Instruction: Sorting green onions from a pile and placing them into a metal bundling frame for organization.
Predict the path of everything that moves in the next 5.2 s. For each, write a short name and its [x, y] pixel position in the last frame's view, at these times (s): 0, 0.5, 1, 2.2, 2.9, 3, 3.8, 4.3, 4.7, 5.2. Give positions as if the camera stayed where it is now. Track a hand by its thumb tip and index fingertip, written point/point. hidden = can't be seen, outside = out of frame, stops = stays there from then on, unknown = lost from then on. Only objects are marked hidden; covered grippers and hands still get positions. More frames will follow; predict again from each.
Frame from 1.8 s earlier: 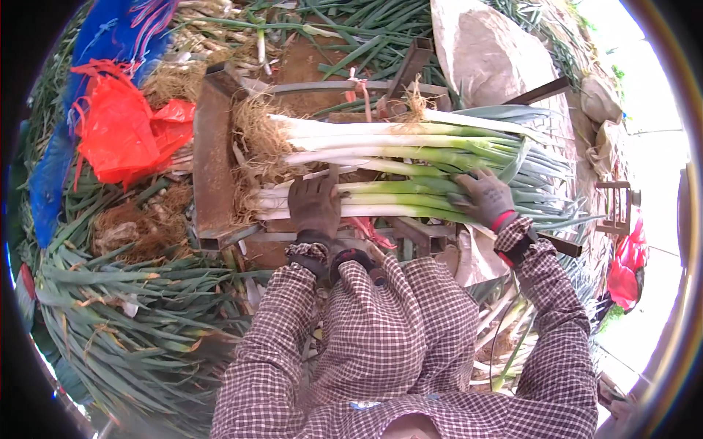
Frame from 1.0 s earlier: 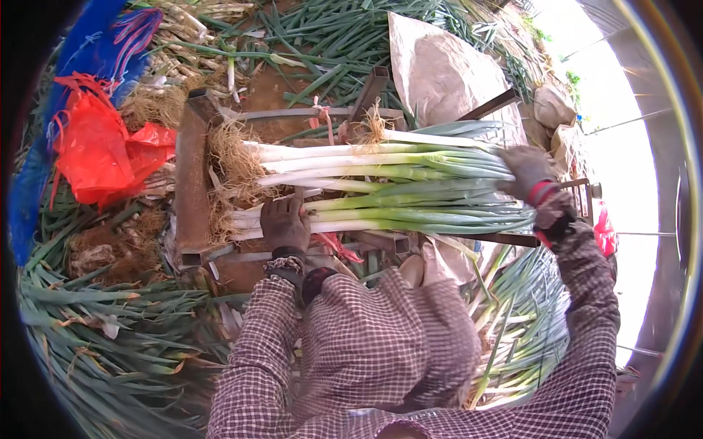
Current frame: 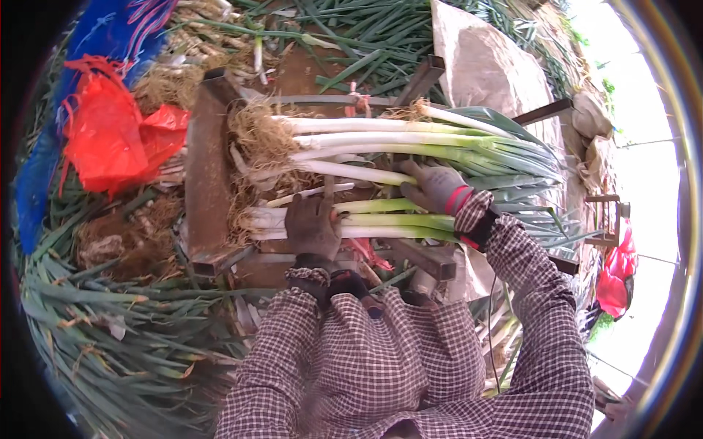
green onion with long white stalk: [371, 175] [348, 199] [337, 193] [363, 192] [367, 191] [370, 192] [368, 197] stops
green onion with long white stalk: [373, 138] [373, 138] [373, 138] [373, 138] [373, 138] [373, 138] [373, 138] [354, 153] [360, 173] [367, 185]
left hand: [333, 216]/[329, 202] [335, 215]/[332, 201] [336, 214]/[329, 205] [330, 207]/[319, 180] [328, 201]/[318, 188] [330, 202]/[320, 191] [318, 206]/[313, 199] [325, 206]/[318, 194] [329, 206]/[321, 191] [314, 200]/[313, 181]
right hand: [411, 190]/[408, 168] [418, 185]/[408, 170] [397, 200]/[384, 180] [417, 215]/[415, 204] [420, 212]/[419, 198] [420, 211]/[418, 198] [433, 200]/[430, 176] [467, 176]/[464, 156] [423, 183]/[412, 167] [413, 202]/[409, 176]

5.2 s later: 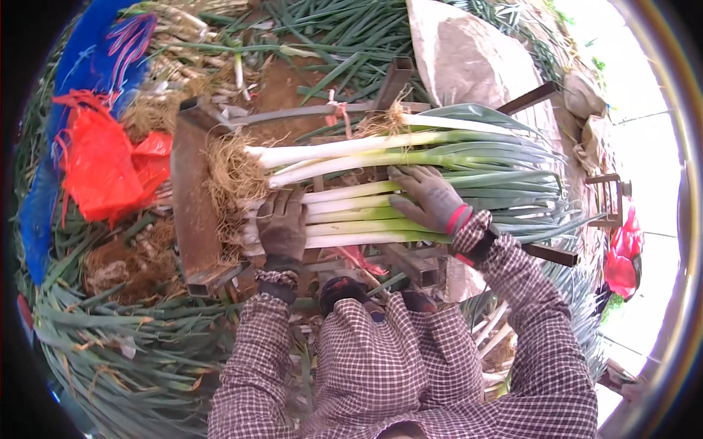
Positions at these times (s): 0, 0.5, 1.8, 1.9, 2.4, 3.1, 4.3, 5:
green onion with long white stalk: [351, 162] [355, 171] [355, 184] stops
thick green onion: [351, 147] [351, 147] [351, 147] [351, 147] [345, 143] [338, 141] [373, 142] [334, 164]
left hand: [305, 209]/[301, 192] [309, 210]/[302, 191] [314, 201]/[312, 179] [313, 201]/[311, 179] [318, 202]/[315, 181] [341, 195]/[337, 174] [335, 192]/[335, 169] [316, 199]/[310, 181]
right hand: [402, 204]/[396, 178] [430, 179]/[420, 162] [403, 182]/[397, 163] [420, 154]/[422, 138] [386, 145]/[381, 123] [356, 139]/[340, 114] [454, 149]/[441, 126] [427, 165]/[412, 140]

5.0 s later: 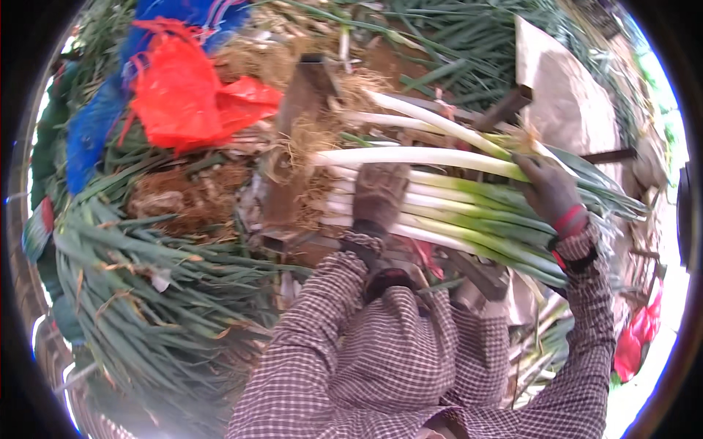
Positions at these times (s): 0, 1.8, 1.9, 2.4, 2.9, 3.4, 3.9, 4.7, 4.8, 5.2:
thick green onion: [437, 157] [459, 170] stops
green onion with long white stalk: [437, 121] [437, 121] [437, 121] [495, 130] [607, 66] hidden [455, 141] [456, 148] [467, 147] [510, 159]
small short green onion: [551, 157] [565, 163] [566, 163] [597, 182] stops
left hand: [414, 185]/[414, 165] [409, 161]/[411, 149] [412, 161]/[413, 151] [416, 163]/[418, 152] [425, 166]/[425, 154] [423, 161]/[423, 149] [427, 167]/[424, 154] [346, 160]/[331, 141] [358, 180]/[339, 168] [449, 166]/[457, 146]
right hand: [526, 192]/[521, 164] [566, 191]/[573, 181] [553, 168]/[561, 156] [530, 158]/[540, 144] [599, 145]/[607, 128] unknown

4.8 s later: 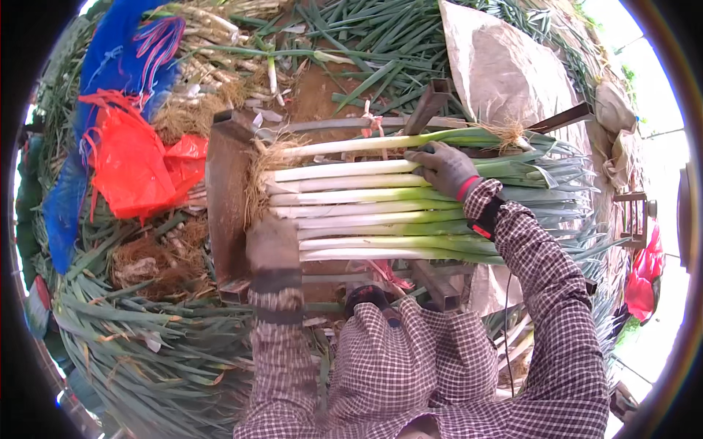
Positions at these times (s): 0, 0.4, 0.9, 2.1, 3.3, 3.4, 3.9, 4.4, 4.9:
green onion with long white stalk: [365, 168] [407, 165] [391, 161] [391, 161] [391, 161] [391, 161] [391, 161] hidden hidden
slender green onion: [362, 144] [362, 144] [382, 156] [394, 153] [373, 139] [367, 143] [369, 145] [392, 149] [392, 149]
small short green onion: [525, 145] [525, 145] [525, 145] [629, 135] hidden hidden hidden hidden [525, 394]
left hand: [297, 220]/[278, 214] [379, 180]/[380, 159] [357, 166]/[361, 157] [366, 161]/[368, 149] [393, 163]/[391, 146] [390, 165]/[390, 150] [323, 142]/[321, 137] [319, 150]/[316, 146] [333, 129]/[328, 114]
right hand: [424, 171]/[413, 156] [420, 165]/[414, 151] [434, 166]/[428, 153] [624, 57]/[601, 27] [430, 154]/[429, 131] [432, 158]/[432, 133] [420, 148]/[414, 138] [429, 162]/[422, 140] [421, 187]/[432, 165]

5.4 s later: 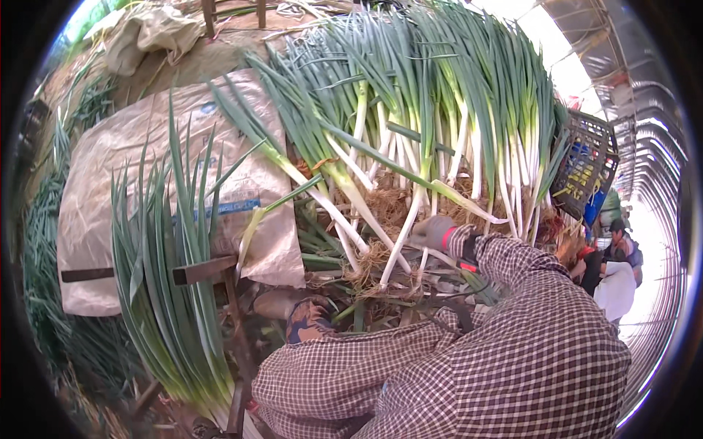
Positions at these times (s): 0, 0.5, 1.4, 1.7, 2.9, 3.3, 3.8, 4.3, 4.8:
small bunch of green onions: [459, 143] [459, 143] [458, 148] [403, 201] [348, 187] [222, 3] [195, 402] [190, 397] [199, 391]
left hand: [179, 383]/[165, 378] [223, 331]/[208, 318] [245, 337]/[232, 321] [229, 401]/[213, 390] outside [265, 437]/[253, 438] [204, 431]/[202, 420] outside/[203, 430] [217, 430]/[218, 420]
right hand: [416, 240]/[420, 236] [427, 208]/[430, 203] [445, 176]/[457, 168] [378, 252]/[372, 249] [361, 164]/[351, 152] [276, 24]/[264, 5] [197, 383]/[178, 387] [185, 348]/[158, 366] [187, 350]/[166, 359]

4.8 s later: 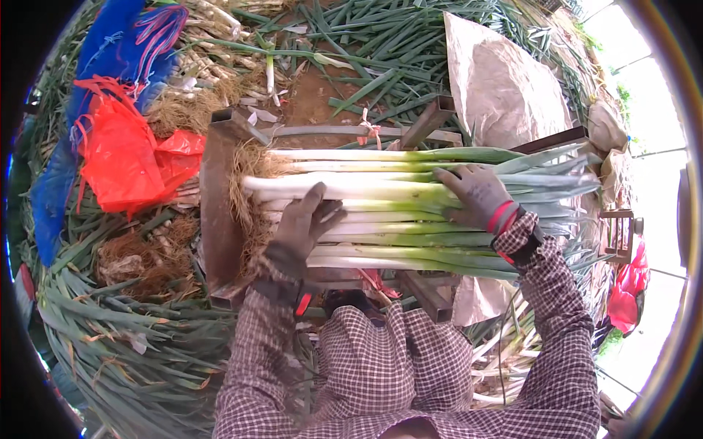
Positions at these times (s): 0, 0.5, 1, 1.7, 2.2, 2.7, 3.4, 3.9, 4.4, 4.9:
small bunch of green onions: [390, 192] [396, 199] [396, 199] [396, 199] [396, 199] [396, 199] [396, 199] [384, 176] [406, 154] [380, 138]
green onion with long white stalk: hidden [394, 141] [394, 150] [389, 151] [385, 156] [387, 156] [395, 155] [388, 153] hidden hidden
left hand: [321, 191]/[333, 197] [389, 159]/[379, 155] [377, 165]/[376, 161] [316, 129]/[321, 132] [314, 142]/[293, 147] [311, 151]/[310, 150] [364, 150]/[346, 151] [374, 192]/[357, 167] [364, 165]/[339, 152] [318, 139]/[302, 130]
right hand: [451, 207]/[444, 172] [470, 148]/[456, 124] [442, 162]/[428, 143] [440, 152]/[436, 146] [438, 156]/[434, 150] [442, 157]/[435, 148] [436, 157]/[435, 136] [450, 187]/[439, 172] [444, 161]/[449, 138] [431, 188]/[454, 161]

